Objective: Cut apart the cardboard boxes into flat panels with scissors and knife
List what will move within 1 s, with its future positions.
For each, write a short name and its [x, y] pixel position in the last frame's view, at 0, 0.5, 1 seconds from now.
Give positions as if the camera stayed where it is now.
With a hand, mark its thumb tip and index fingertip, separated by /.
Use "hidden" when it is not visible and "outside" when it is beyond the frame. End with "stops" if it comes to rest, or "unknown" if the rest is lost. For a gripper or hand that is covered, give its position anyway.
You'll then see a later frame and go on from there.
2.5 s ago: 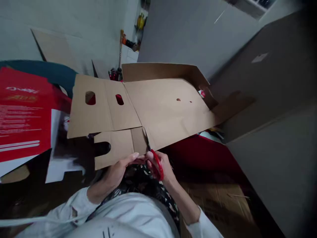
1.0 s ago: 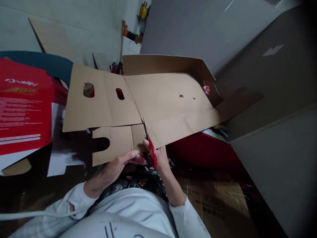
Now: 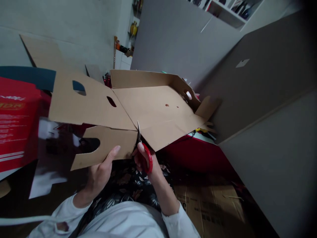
brown cardboard box: [144, 111] [147, 111] [151, 111]
red-handled scissors: [143, 147] [148, 142] [153, 144]
right hand: [139, 143]/[135, 156] [143, 137]/[141, 153] [150, 139]/[147, 155]

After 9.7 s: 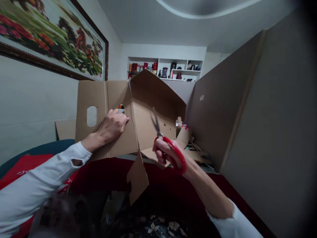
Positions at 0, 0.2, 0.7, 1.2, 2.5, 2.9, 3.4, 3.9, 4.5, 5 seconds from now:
red-handled scissors: [164, 142] [155, 152] [151, 161] [146, 155] [147, 159] [150, 152] [159, 153] [157, 155] [155, 159] [155, 165]
left hand: [128, 119]/[124, 125] [126, 120]/[121, 126] [123, 120]/[119, 126] [124, 121]/[119, 128] [125, 124]/[120, 132] [122, 118]/[117, 128] [122, 113]/[127, 122] [127, 113]/[127, 125] [127, 116]/[126, 128] [129, 125]/[127, 136]
right hand: [154, 143]/[157, 156] [150, 146]/[149, 164] [147, 155]/[149, 175] [142, 147]/[141, 163] [138, 154]/[144, 156] [148, 146]/[141, 151] [161, 146]/[149, 149] [152, 149]/[149, 149] [146, 154]/[146, 153] [142, 160]/[149, 160]

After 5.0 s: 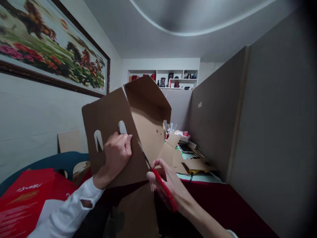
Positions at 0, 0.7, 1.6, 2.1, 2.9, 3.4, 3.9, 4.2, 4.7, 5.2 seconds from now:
brown cardboard box: [140, 131] [143, 133] [139, 138] [138, 133] [139, 133] [143, 138] [142, 139] [140, 142] [141, 144] [142, 146]
red-handled scissors: [157, 177] [158, 182] [153, 180] [153, 184] [160, 183] [166, 190] [174, 180] [165, 138] [161, 106] [157, 95]
left hand: [130, 136]/[128, 148] [132, 141]/[130, 152] [126, 140]/[125, 152] [126, 141]/[122, 155] [129, 141]/[123, 154] [134, 147]/[131, 157] [131, 145]/[129, 153] [130, 147]/[129, 154] [132, 150]/[130, 158] [132, 153]/[130, 162]
right hand: [143, 172]/[151, 172] [150, 182]/[151, 187] [148, 171]/[143, 183] [143, 178]/[144, 190] [149, 174]/[150, 191] [160, 186]/[155, 202] [171, 184]/[166, 162] [170, 139]/[160, 132] [162, 109]/[157, 110] [159, 101]/[156, 103]

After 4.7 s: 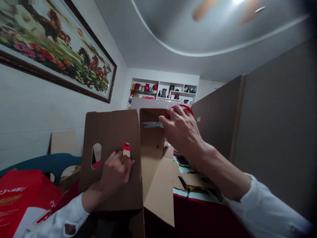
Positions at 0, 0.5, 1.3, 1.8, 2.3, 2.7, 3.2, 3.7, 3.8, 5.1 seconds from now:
brown cardboard box: [142, 153] [142, 155] [143, 158] [143, 158] [144, 158] [144, 160] [146, 161] [148, 159] [148, 157] [146, 162]
red-handled scissors: [166, 119] [164, 108] [159, 111] [160, 113] [159, 113] [159, 114] [158, 120] [161, 126] [159, 127] [160, 163]
left hand: [132, 158]/[129, 167] [133, 162]/[129, 171] [134, 165]/[128, 173] [134, 165]/[129, 173] [135, 166]/[130, 173] [135, 166]/[130, 173] [137, 169]/[131, 175] [140, 167]/[136, 171] [140, 165]/[134, 171] [141, 162]/[136, 169]
right hand: [167, 122]/[162, 122] [166, 115]/[162, 116] [159, 112]/[165, 113] [158, 109]/[173, 113] unknown

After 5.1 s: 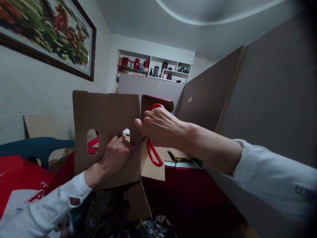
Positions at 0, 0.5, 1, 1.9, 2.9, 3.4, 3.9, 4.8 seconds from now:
brown cardboard box: [139, 142] [139, 142] [137, 134] [139, 139] [142, 139] [143, 139] [143, 138] [143, 143]
red-handled scissors: [153, 142] [151, 141] [147, 139] [154, 111] [152, 94] [150, 104] [149, 113] [156, 127]
right hand: [151, 126]/[146, 129] [147, 125]/[144, 125] [166, 126]/[157, 126] [164, 116]/[169, 123] [162, 104]/[164, 109] unknown

